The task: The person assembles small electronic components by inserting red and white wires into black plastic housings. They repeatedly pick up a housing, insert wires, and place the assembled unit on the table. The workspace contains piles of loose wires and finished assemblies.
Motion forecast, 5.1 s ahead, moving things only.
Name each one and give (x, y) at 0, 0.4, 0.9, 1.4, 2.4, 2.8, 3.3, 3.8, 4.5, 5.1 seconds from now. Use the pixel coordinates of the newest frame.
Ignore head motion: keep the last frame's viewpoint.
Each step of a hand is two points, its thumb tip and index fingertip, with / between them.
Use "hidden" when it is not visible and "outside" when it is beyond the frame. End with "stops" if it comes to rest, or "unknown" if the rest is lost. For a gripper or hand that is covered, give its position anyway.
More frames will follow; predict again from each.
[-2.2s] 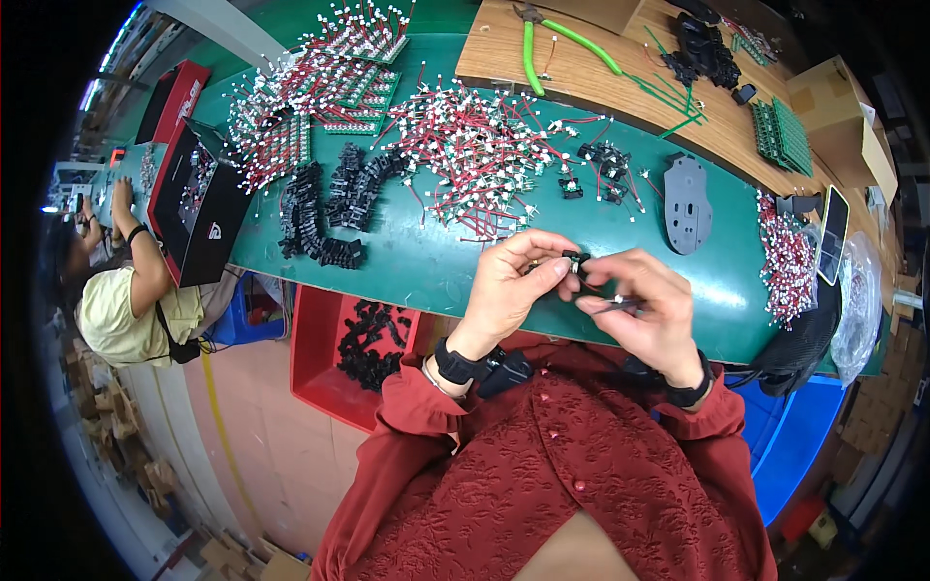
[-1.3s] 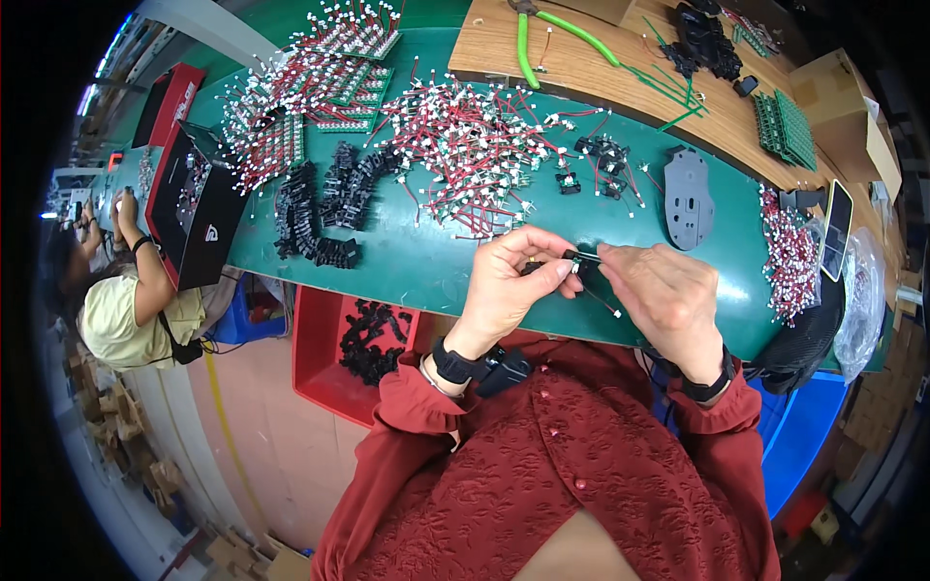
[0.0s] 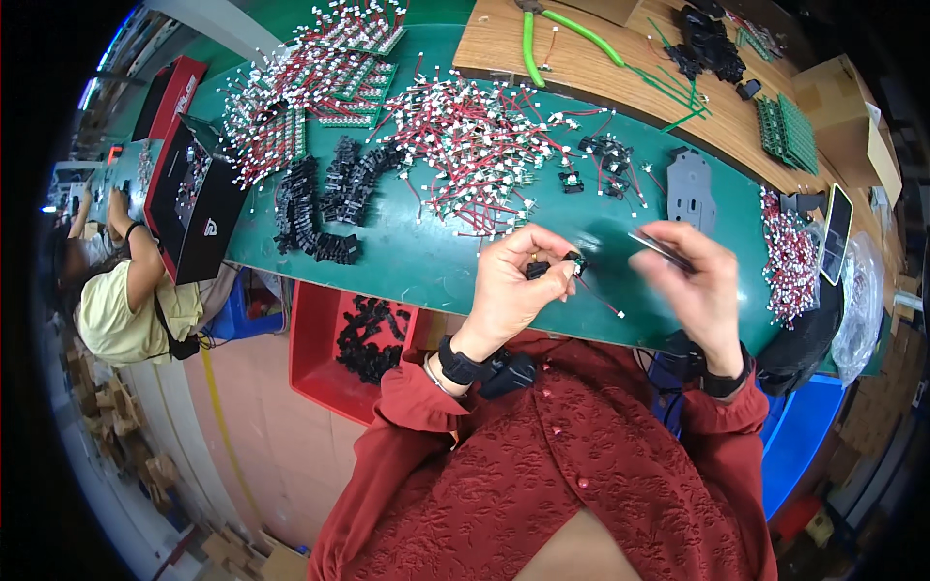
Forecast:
metal tweezers: (661, 251) (616, 260) (601, 269) (653, 183) (581, 220) (632, 229) (659, 255) (643, 279) (635, 292) (607, 305)
black housing with red wire: (574, 264) (583, 270) (581, 278) (623, 174) (616, 171) stops
black plastic housing: (538, 270) (541, 274) (542, 278) (535, 279) (519, 282) (544, 268) (581, 268) (578, 270) (583, 265) (591, 261)
left hand: (568, 267)/(567, 255) (576, 277)/(584, 258) (567, 278)/(572, 266) (569, 268)/(580, 270) (527, 259)/(538, 211) (543, 263)/(564, 230) (585, 290)/(580, 243) (584, 291)/(573, 250) (587, 283)/(580, 239) (574, 270)/(585, 260)
right hand: (643, 257)/(646, 234) (605, 275)/(607, 267) (596, 284)/(603, 274) (639, 189)/(642, 171) (579, 243)/(585, 228) (614, 246)/(616, 240) (627, 263)/(630, 263) (606, 279)/(611, 272) (601, 279)/(613, 272) (595, 282)/(611, 271)

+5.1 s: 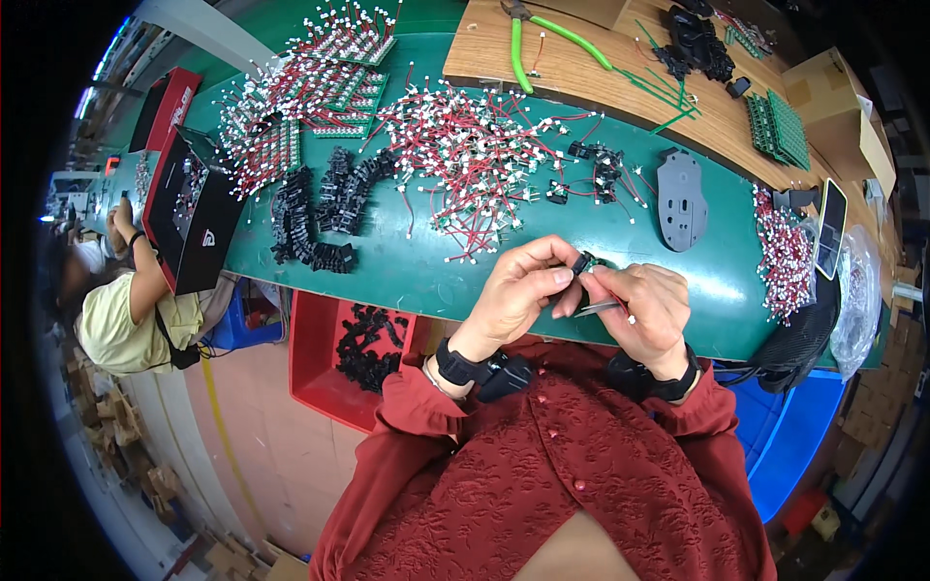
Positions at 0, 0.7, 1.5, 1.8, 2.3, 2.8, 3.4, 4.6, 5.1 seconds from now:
metal tweezers: (600, 308) (653, 321) (605, 265) (606, 268) (601, 274) (599, 283) (625, 265) (676, 164) (523, 208)
black plastic housing: (583, 264) (576, 264) (578, 269) (581, 272) (582, 275) (577, 280) (597, 276) hidden (601, 122)
small circuit board with red wire: (594, 267) (597, 286) (588, 295) (589, 299) (592, 302) (590, 307) (605, 299) hidden (595, 110)
black plastic housing: hidden hidden hidden hidden hidden (545, 283) (556, 286) hidden (534, 301)
left hand: (567, 274)/(577, 264) (569, 272)/(568, 267) (572, 272)/(578, 257) (573, 277)/(580, 264) (576, 279)/(580, 267) (575, 283)/(572, 273) (589, 290)/(598, 264) (583, 277)/(595, 280) (550, 306)/(567, 280)
right hand: (588, 285)/(603, 274) (647, 322)/(646, 307) (627, 279)/(626, 257) (629, 282)/(629, 259) (623, 287)/(622, 267) (617, 293)/(615, 279) (619, 283)/(615, 270) (652, 169)/(661, 153) (520, 219)/(528, 212)

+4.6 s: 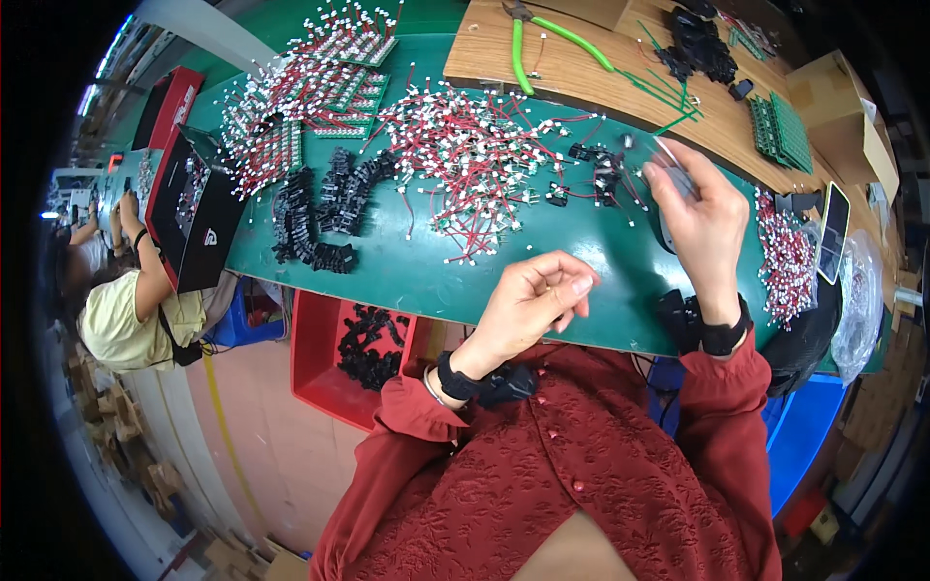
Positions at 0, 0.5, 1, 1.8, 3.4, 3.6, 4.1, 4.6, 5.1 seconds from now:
metal tweezers: (676, 166) (522, 209) (621, 211) (654, 259) (633, 294) (634, 297) (604, 305) (635, 294) (600, 308)
black plastic housing: hidden (533, 302) (526, 285) (568, 272) (573, 281) (575, 282) (573, 286) (580, 269) (585, 267)
small circuit board with red wire: hidden hidden (589, 239) (614, 280) (593, 283) (595, 283) (598, 293) (600, 271) (587, 276)
left hand: (582, 278)/(594, 282) (548, 307)/(566, 282) (537, 295)/(559, 251) (561, 277)/(581, 251) (579, 303)/(576, 262) (581, 304)/(577, 264) (578, 304)/(578, 270) (585, 285)/(582, 250) (573, 273)/(579, 256)
right hand: (652, 170)/(661, 155) (519, 219)/(527, 212) (596, 228)/(600, 229) (626, 267)/(631, 270) (606, 291)/(611, 277) (608, 293)/(612, 279) (599, 302)/(598, 286) (600, 282)/(610, 271) (596, 297)/(598, 281)

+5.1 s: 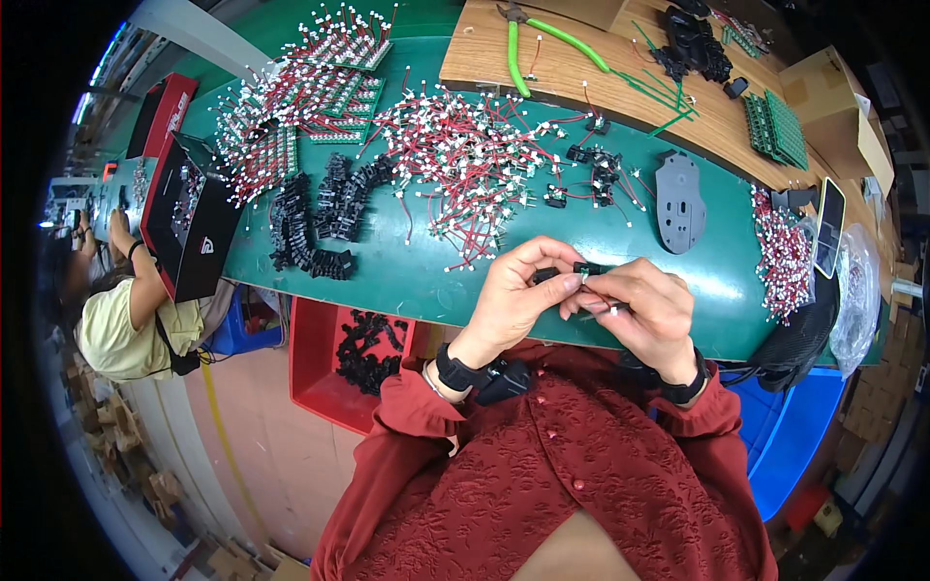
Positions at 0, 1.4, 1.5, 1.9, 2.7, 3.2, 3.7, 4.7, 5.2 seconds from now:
metal tweezers: (602, 311) (601, 279) (601, 280) (598, 286) (620, 271) (626, 278) (613, 290) (560, 237) (531, 210)
black plastic housing: (586, 270) (583, 279) (583, 279) (574, 281) (592, 282) (601, 280) (594, 290) hidden hidden
small circuit board with red wire: (589, 279) (594, 308) (595, 308) (589, 307) (602, 307) (599, 306) (594, 318) hidden hidden
black plastic housing: (545, 275) (550, 280) (550, 278) (544, 282) (548, 279) (559, 287) (553, 294) (582, 314) (584, 321)
left hand: (574, 276)/(579, 259) (579, 285)/(589, 273) (578, 285)/(588, 273) (573, 283)/(579, 277) (579, 285)/(586, 270) (589, 291)/(595, 268) (580, 302)/(581, 287) (594, 332)/(608, 318) (598, 344)/(608, 328)
right hand: (597, 300)/(600, 284) (630, 295)/(619, 268) (627, 294)/(619, 271) (608, 296)/(602, 283) (609, 292)/(605, 279) (616, 294)/(618, 280) (607, 306)/(611, 291) (610, 223)/(609, 202) (548, 216)/(548, 205)

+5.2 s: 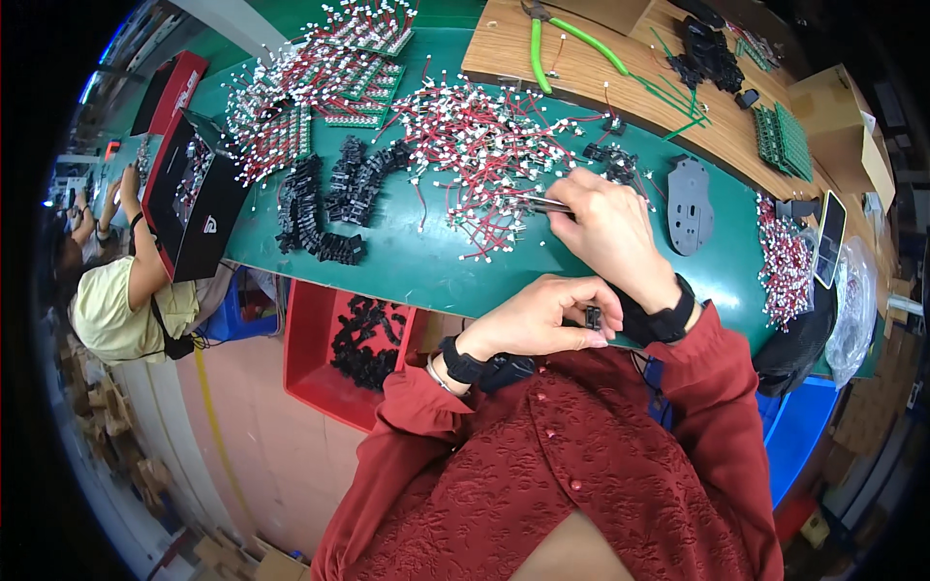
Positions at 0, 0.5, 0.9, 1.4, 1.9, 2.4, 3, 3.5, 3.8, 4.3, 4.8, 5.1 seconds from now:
metal tweezers: (543, 205) (586, 194) (639, 194) (653, 283) (629, 288) (620, 290) (605, 304) (621, 275) (616, 282) (612, 288) (608, 291) (672, 276)
black plastic housing: (593, 317) (585, 280) (582, 270) (586, 275) (588, 283) (587, 282) (589, 271) (594, 277) (593, 285) (590, 287) (588, 289) (595, 281)
small circuit board with red wire: hidden (571, 205) (598, 209) (611, 277) (609, 282) (608, 286) (596, 278) (598, 302) (596, 313) (596, 316) (596, 318) (602, 307)
left hand: (606, 340)/(617, 324) (599, 292)/(611, 267) (588, 286)/(595, 253) (590, 294)/(595, 253) (590, 304)/(597, 266) (590, 298)/(597, 258) (582, 277)/(595, 256) (586, 283)/(597, 268) (585, 289)/(589, 277) (584, 291)/(587, 279) (583, 292)/(584, 281) (584, 288)/(592, 275)
right hand: (561, 212)/(561, 201) (581, 214)/(576, 209) (612, 215)/(611, 201) (622, 285)/(623, 272) (617, 295)/(618, 283) (611, 297)/(611, 279) (608, 306)/(608, 286) (636, 291)/(642, 269) (636, 297)/(638, 278) (636, 300)/(636, 282) (620, 308)/(622, 289) (649, 297)/(655, 277)

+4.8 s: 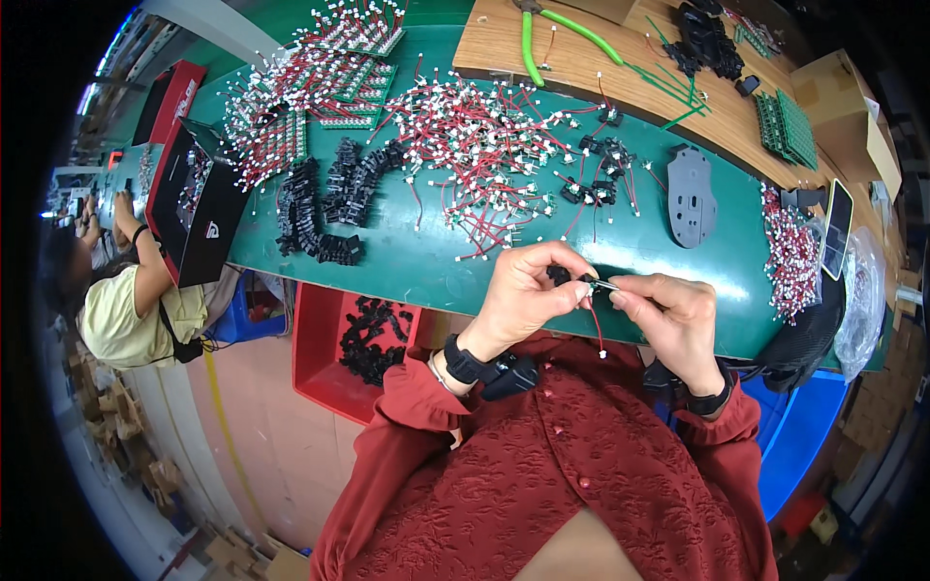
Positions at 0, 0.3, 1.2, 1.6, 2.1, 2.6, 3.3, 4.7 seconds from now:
metal tweezers: (607, 286) (673, 270) (621, 294) (673, 212) (644, 271) hidden hidden (637, 257)
black plastic housing: (587, 285) (594, 276) (601, 295) (638, 203) hidden hidden hidden hidden
small circuit board with red wire: (596, 314) (602, 303) (603, 323) (628, 220) hidden hidden hidden hidden
black plastic housing: (558, 275) (559, 273) (567, 295) (560, 295) (550, 295) (518, 300) hidden (557, 272)
small circuit board with red wire: hidden hidden hidden hidden hidden hidden (548, 205) (595, 274)
left hand: (583, 288)/(583, 276) (584, 284)/(591, 270) (592, 303)/(602, 287) (570, 279)/(594, 244) (556, 304)/(570, 259) (523, 312)/(533, 282) (518, 248)/(525, 227) (548, 282)/(564, 249)
right hand: (620, 303)/(622, 284) (650, 291)/(655, 270) (618, 310)/(621, 301) (651, 216)/(656, 215) (610, 277)/(614, 263) (533, 227)/(528, 214) (554, 203)/(548, 197) (611, 273)/(610, 264)

